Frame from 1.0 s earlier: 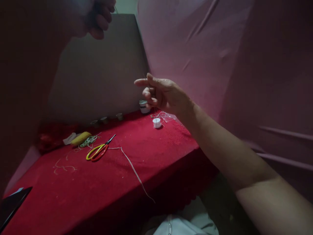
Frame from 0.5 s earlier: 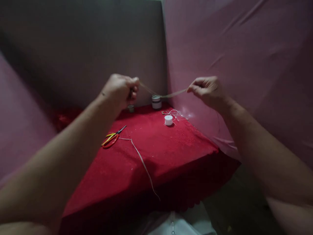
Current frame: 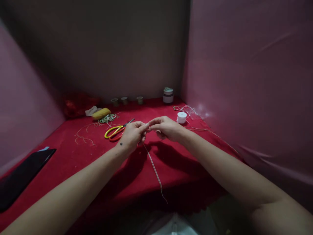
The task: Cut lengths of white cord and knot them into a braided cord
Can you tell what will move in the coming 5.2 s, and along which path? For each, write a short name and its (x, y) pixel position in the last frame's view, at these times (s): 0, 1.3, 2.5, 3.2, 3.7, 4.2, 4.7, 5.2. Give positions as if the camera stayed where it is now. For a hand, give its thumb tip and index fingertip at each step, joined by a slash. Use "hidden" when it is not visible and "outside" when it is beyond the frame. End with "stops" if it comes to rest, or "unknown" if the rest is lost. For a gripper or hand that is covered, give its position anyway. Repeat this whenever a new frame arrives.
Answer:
loose length of off-white cord: (148, 127) (146, 135) (143, 136) stops
knotted white cord strands: (152, 162) (152, 162) (150, 154) stops
left hand: (151, 125)/(148, 130) (135, 142)/(139, 143) (143, 137)/(144, 139) (142, 137)/(139, 139) (141, 136)/(139, 139) (135, 137)/(133, 141) (139, 133)/(136, 137) (138, 133)/(136, 134)
right hand: (151, 128)/(147, 127) (149, 136)/(151, 137) (145, 136)/(147, 139) (144, 136)/(147, 138) (145, 135)/(148, 138) (146, 132)/(149, 134) (145, 132)/(145, 134) (145, 132)/(146, 134)

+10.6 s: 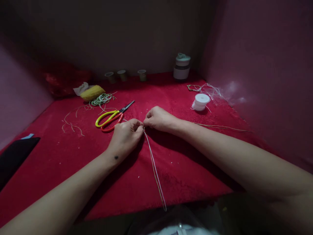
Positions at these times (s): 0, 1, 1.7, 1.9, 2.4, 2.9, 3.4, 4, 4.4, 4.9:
loose length of off-white cord: (144, 124) (142, 125) (141, 125) (139, 125) (140, 127) (145, 122) (161, 106) (145, 124) (141, 127) (140, 127)
left hand: (144, 127)/(145, 129) (140, 129)/(140, 132) (135, 128)/(136, 131) (135, 129)/(136, 130) (137, 129)/(139, 131) (137, 131)/(139, 134) (137, 131)/(138, 134) (139, 129)/(140, 133) stops
right hand: (146, 124)/(149, 127) (149, 124)/(148, 129) (149, 119)/(145, 119) (144, 122)/(142, 123) (142, 126)/(141, 125) (151, 115)/(150, 114) (186, 83)/(184, 82) (152, 116)/(146, 115) (143, 126)/(142, 128) (141, 126)/(144, 128)

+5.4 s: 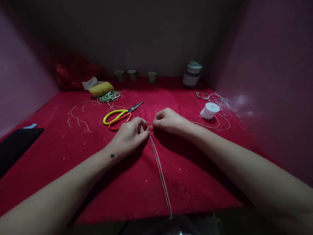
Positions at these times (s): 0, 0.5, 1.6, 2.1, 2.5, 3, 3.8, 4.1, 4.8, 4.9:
loose length of off-white cord: (152, 128) (152, 127) (156, 123) (156, 123) (156, 123) (158, 124) (151, 128) stops
knotted white cord strands: (158, 160) (159, 162) (159, 152) (158, 151) (158, 152) (158, 151) (159, 155) (154, 156) (152, 158) (151, 158)
left hand: (150, 132)/(149, 128) (153, 143)/(156, 142) (149, 144)/(149, 149) (148, 143)/(149, 148) (149, 143)/(149, 148) (144, 128)/(145, 129) (153, 133)/(148, 138) (148, 131)/(147, 138) (151, 130)/(147, 138) (151, 131)/(147, 138)
right hand: (156, 124)/(157, 127) (157, 124)/(157, 127) (166, 116)/(164, 120) (167, 117)/(165, 120) (168, 117)/(165, 121) (168, 120)/(169, 122) (153, 125)/(153, 125) (153, 125)/(153, 126) (152, 127)/(153, 133) (151, 127)/(153, 132)

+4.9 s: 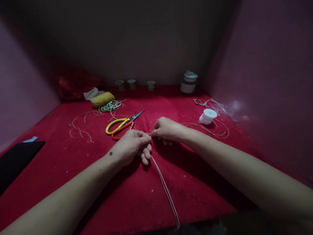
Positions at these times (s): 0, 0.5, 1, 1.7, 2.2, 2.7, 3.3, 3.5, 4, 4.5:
loose length of off-white cord: (152, 135) (151, 135) (153, 135) (160, 131) (166, 129) (168, 128) (168, 128) (168, 128) (168, 132) (159, 134)
left hand: (154, 139)/(151, 146) (154, 139)/(151, 145) (154, 139)/(151, 145) (153, 134)/(155, 131) (159, 133)/(160, 135) (159, 132)/(158, 134) (160, 131)/(158, 137) (158, 132)/(157, 137) (157, 131)/(155, 135) (156, 131)/(155, 134)
right hand: (154, 135)/(156, 140) (156, 133)/(155, 136) (158, 133)/(157, 136) (174, 128)/(167, 129) (178, 126)/(174, 129) (182, 125)/(178, 128) (183, 126)/(180, 128) (183, 126)/(180, 128) (187, 133)/(186, 136) (166, 132)/(164, 132)

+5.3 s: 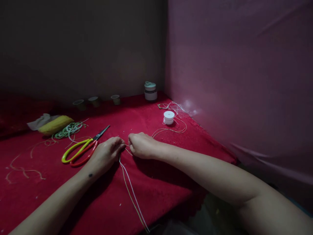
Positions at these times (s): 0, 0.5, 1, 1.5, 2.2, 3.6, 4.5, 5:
loose length of off-white cord: (128, 148) (146, 146) (156, 135) (147, 133) (124, 147) (124, 147) (127, 155) (121, 148)
left hand: (126, 145)/(124, 149) (128, 145)/(124, 151) (127, 145)/(124, 149) (127, 145)/(125, 148) (115, 144)/(114, 143) (128, 159)/(133, 157) (139, 176)/(136, 189) unknown
right hand: (129, 148)/(131, 147) (170, 147)/(170, 150) (188, 126)/(190, 129) (173, 105)/(175, 107) (129, 147)/(131, 147) (127, 146)/(126, 146) (128, 145)/(125, 142) (130, 144)/(128, 143)

